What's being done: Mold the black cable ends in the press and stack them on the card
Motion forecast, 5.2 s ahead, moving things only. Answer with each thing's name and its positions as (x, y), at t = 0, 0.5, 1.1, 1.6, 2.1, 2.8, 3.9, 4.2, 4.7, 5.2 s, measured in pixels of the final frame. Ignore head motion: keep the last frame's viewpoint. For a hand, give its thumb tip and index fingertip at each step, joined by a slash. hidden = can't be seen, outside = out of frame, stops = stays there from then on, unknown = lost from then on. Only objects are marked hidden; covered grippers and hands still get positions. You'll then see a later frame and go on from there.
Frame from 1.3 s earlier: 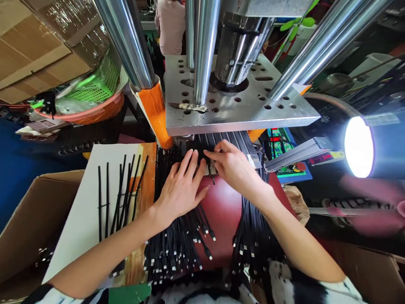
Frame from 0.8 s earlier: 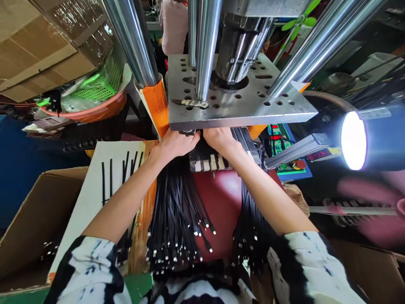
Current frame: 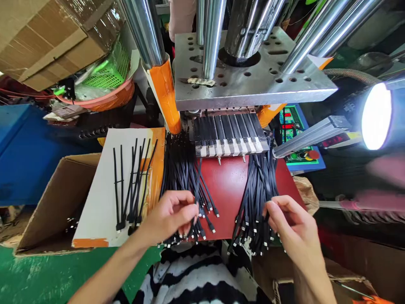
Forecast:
flat black cable: (199, 184) (222, 201) (227, 206) (227, 211) (227, 207) (211, 131) (219, 128) (210, 133) (209, 127) (209, 127)
flat black cable: (266, 190) (230, 216) (230, 203) (233, 213) (228, 210) (226, 126) (225, 131) (222, 129) stops
left hand: (207, 208)/(191, 217) (235, 219)/(222, 227) (226, 205)/(228, 203) (239, 194)/(239, 203) (247, 193)/(233, 198) (210, 129)/(212, 118) (219, 128)/(217, 121) (216, 126)/(220, 120) (179, 172)/(173, 181) (185, 175)/(177, 182)
right hand: (262, 204)/(262, 214) (228, 238)/(232, 253) (221, 205)/(223, 219) (229, 213)/(220, 213) (223, 207)/(219, 216) (217, 126)/(234, 136) (229, 120)/(220, 118) (229, 117)/(219, 113) (255, 192)/(258, 202) (268, 190)/(270, 200)

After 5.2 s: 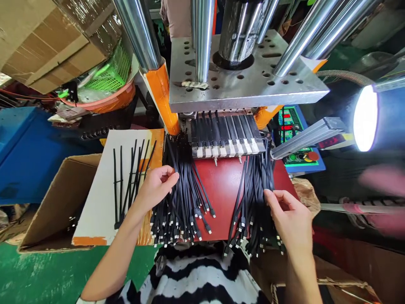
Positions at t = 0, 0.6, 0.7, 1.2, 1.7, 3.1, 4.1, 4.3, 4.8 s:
flat black cable: (175, 173) (216, 198) (222, 201) (226, 210) (226, 207) (226, 134) (227, 129) stops
flat black cable: (266, 184) (220, 198) (226, 201) (229, 207) (235, 207) (240, 126) stops
left hand: (180, 176)/(173, 183) (227, 215)/(217, 236) (235, 228)/(220, 249) (236, 192)/(232, 198) (239, 192)/(237, 198) (233, 159)/(237, 142) (210, 151)/(207, 152) (178, 184)/(174, 191) (233, 200)/(226, 218)
right hand: (263, 192)/(266, 202) (219, 245)/(231, 264) (218, 248)/(227, 258) (225, 209)/(224, 225) (227, 206)/(223, 211) (228, 126)/(235, 131) (252, 151)/(249, 149) (249, 197)/(254, 207) (233, 235)/(243, 255)

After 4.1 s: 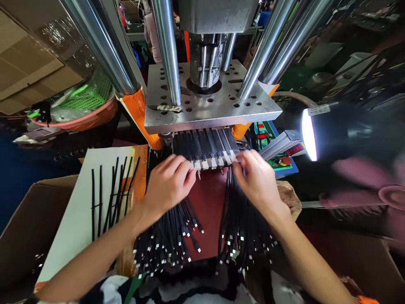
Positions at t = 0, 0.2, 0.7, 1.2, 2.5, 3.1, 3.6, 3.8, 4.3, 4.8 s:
flat black cable: hidden hidden (202, 212) (219, 217) (209, 144) (212, 146) (213, 144) (215, 149) (216, 143) (216, 143)
flat black cable: hidden hidden (214, 212) (224, 220) (235, 149) (226, 140) (225, 145) (226, 147) (227, 142) (227, 142)
left hand: (192, 167)/(190, 167) (164, 202)/(159, 210) (213, 216)/(210, 235) (223, 264)/(221, 259) (213, 134)/(213, 134) (230, 170)/(231, 153) (229, 149)/(222, 133) (220, 124)/(219, 128) unknown
right hand: (231, 163)/(229, 161) (234, 208)/(240, 217) (218, 253)/(229, 274) (217, 226)/(220, 245) (233, 155)/(247, 165) (223, 137)/(228, 141) (235, 141)/(223, 134) (224, 116)/(214, 113) (298, 223)/(300, 223) (255, 238)/(260, 244)

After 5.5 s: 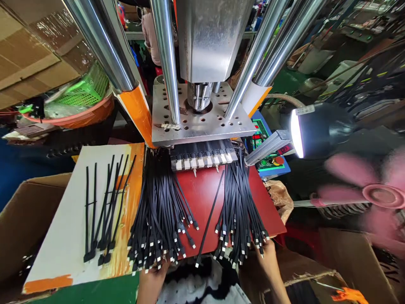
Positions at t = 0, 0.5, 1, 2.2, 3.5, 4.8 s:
left hand: (173, 260)/(174, 264) (192, 283)/outside (216, 255)/(215, 276) (225, 262)/(232, 233) (227, 260)/(229, 236) (231, 260)/(231, 235)
right hand: (248, 235)/(251, 243) (296, 220)/(293, 221) (266, 220)/(260, 219) unknown

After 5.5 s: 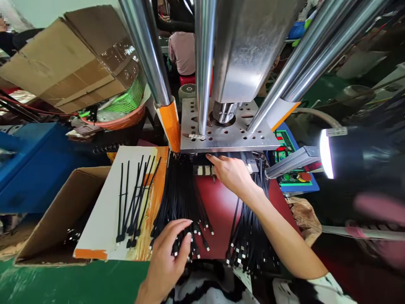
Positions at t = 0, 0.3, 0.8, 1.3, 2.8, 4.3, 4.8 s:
bunch of molded black cables: (212, 160) (212, 160) (212, 160) (212, 160) (237, 152) (163, 211) (141, 187)
left hand: (186, 233)/(192, 224) (143, 211)/(138, 202) (143, 202)/(135, 192) (147, 214)/(147, 204) (146, 217)/(154, 198) (148, 264)/(152, 265) (140, 238)/(139, 223)
right hand: (216, 165)/(207, 154) (215, 166)/(208, 155) (212, 165)/(208, 152) (247, 182)/(237, 176) (255, 173)/(249, 170) (145, 228)/(150, 226) (206, 221)/(207, 215)

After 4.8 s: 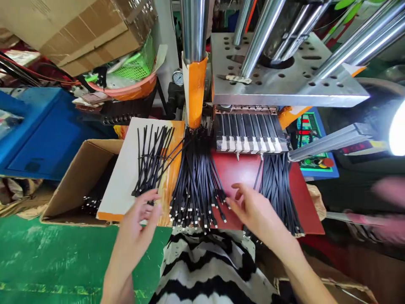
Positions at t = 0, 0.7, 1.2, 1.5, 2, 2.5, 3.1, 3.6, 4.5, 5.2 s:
flat black cable: (217, 179) (218, 189) (238, 204) (232, 203) (193, 210) (247, 203) (252, 207) (254, 200) (222, 131) (219, 130)
flat black cable: (258, 176) (258, 176) (265, 199) (251, 246) (214, 215) (276, 211) (267, 210) (263, 202) (229, 129) (232, 129)
left hand: (165, 205)/(160, 193) (223, 232)/(218, 207) (242, 227)/(241, 235) (248, 219)/(249, 226) (204, 200)/(215, 212) (253, 225)/(250, 250) (258, 188)/(261, 193) (274, 184)/(260, 188) (221, 140)/(227, 130) (228, 156)/(231, 138)
right hand: (225, 196)/(225, 191) (233, 214)/(233, 217) (252, 230)/(238, 241) (243, 270)/(236, 295) (244, 264)/(242, 276) (252, 209)/(243, 224) (258, 207)/(243, 203) (248, 195)/(241, 203) (223, 121)/(236, 131) (235, 123)/(229, 122)

